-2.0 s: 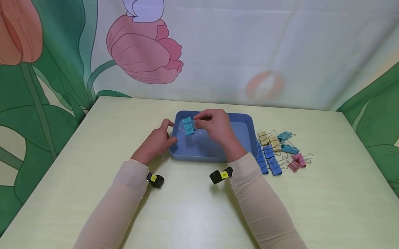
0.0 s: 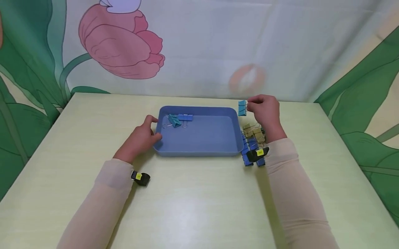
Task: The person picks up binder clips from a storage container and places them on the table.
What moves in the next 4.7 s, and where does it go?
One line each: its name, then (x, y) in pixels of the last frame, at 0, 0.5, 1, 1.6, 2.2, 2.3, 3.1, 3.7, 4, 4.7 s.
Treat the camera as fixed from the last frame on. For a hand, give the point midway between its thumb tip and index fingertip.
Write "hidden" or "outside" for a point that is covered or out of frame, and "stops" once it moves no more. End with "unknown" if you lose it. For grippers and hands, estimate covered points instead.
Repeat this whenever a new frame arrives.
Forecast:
teal binder clip: (243, 108) (239, 115) (240, 121) stops
right hand: (238, 105) (234, 111) (234, 116) (235, 117) (234, 115) (234, 114) (210, 109) (193, 114) (187, 115) (180, 117)

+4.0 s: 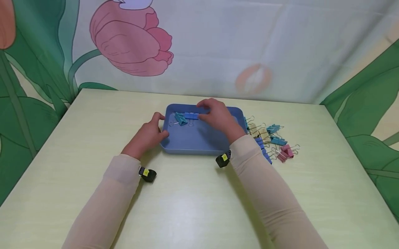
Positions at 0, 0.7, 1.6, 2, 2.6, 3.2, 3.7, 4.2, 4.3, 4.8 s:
blue binder clip: (191, 116) (189, 115) (188, 117) (192, 117) (205, 114) (221, 118) (245, 122) (265, 134) (268, 137) (284, 146)
right hand: (194, 113) (186, 115) (186, 115) (191, 114) (203, 114) (220, 119) (242, 124) (261, 136) (265, 138) (278, 148)

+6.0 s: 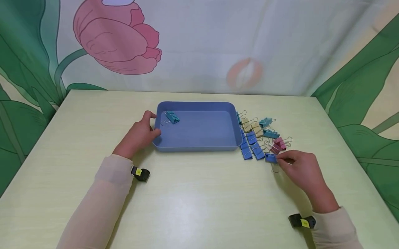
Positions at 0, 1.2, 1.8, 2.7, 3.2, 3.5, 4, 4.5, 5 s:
right hand: (265, 155) (259, 152) (238, 142) (213, 133) (199, 129) (192, 124) (182, 118) (172, 114) (164, 117)

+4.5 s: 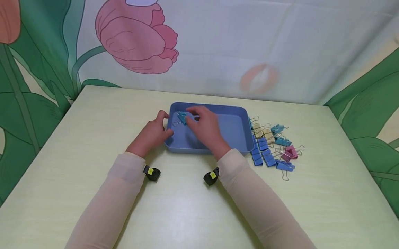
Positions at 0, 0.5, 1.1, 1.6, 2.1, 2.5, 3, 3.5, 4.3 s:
teal binder clip: (183, 118) (182, 117) (182, 120) (184, 130) (198, 127) (218, 123) (250, 120) (274, 120) (298, 122)
right hand: (184, 115) (176, 117) (175, 120) (183, 126) (198, 127) (219, 125) (247, 123) (268, 123) (289, 124)

